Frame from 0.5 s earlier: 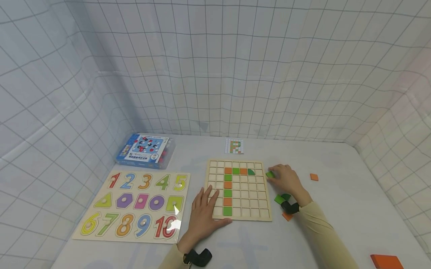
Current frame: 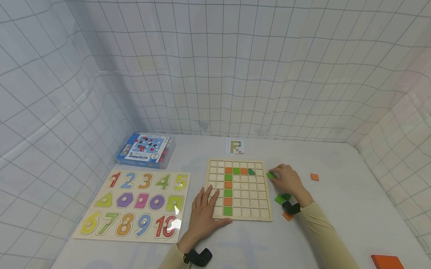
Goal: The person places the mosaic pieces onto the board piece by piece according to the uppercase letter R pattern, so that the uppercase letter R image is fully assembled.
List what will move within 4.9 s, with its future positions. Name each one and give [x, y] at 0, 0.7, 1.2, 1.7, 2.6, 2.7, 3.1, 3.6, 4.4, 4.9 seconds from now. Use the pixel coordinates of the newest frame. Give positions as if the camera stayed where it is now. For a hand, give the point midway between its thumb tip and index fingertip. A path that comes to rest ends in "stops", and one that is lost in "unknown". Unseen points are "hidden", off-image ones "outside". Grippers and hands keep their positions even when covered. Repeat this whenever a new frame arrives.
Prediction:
light green square tile: [271, 176] [273, 177] [265, 176] [254, 177] stops
right hand: [264, 176] [266, 178] [259, 176] [247, 178] [245, 178] [245, 178] [246, 178] [246, 179] [248, 176] [262, 176]

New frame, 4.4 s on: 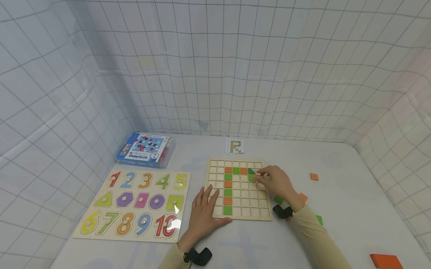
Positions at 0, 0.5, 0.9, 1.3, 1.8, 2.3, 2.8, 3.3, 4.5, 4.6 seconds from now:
dark green quarter-circle tile: [286, 196] [286, 196] [286, 196] [286, 196] [286, 196] [286, 196] [286, 196] [289, 196] [264, 178] [261, 178]
right hand: [248, 176] [262, 175] [272, 180] [276, 185] [277, 192] [278, 197] [279, 198] [281, 199] [257, 180] [254, 179]

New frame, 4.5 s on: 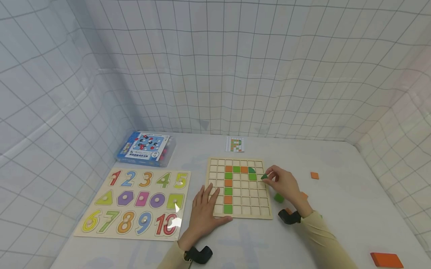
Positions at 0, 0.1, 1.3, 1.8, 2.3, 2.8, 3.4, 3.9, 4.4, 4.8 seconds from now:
dark green quarter-circle tile: [265, 177] [261, 176] [252, 184] stops
right hand: [258, 178] [254, 178] [249, 182] [248, 183] [248, 185] [251, 180] [263, 180] [269, 187] [270, 193] [270, 196]

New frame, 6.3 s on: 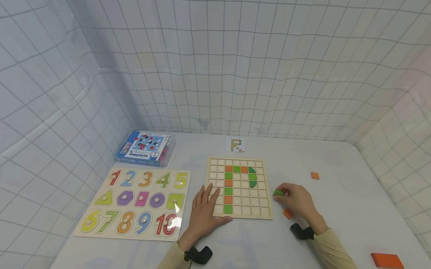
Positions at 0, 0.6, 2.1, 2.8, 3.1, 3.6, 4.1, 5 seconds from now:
light green square tile: [278, 194] [250, 180] [237, 183] stops
right hand: [268, 195] [244, 181] [231, 183] [232, 181] [240, 173] [273, 159] [295, 161] [302, 173]

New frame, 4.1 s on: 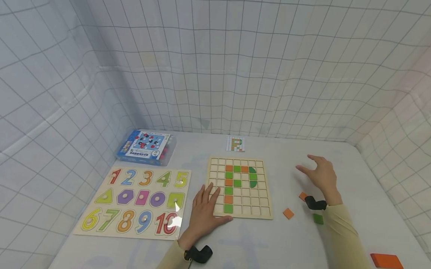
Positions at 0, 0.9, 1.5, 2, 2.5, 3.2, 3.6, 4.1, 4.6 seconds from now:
orange square tile: [315, 176] [315, 176] [315, 176] [315, 176] [314, 177] [313, 177] [304, 177] [271, 172] [249, 181]
right hand: [295, 161] [302, 173] [305, 177] [306, 177] [307, 178] [306, 179] [297, 177] [265, 173] [242, 180]

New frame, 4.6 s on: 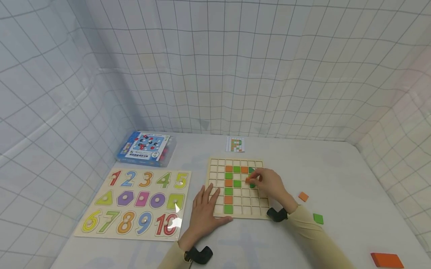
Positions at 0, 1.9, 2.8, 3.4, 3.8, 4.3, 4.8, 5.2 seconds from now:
right hand: [242, 181] [238, 185] [248, 176] [273, 173] [284, 175] [290, 182] [291, 190] [292, 194]

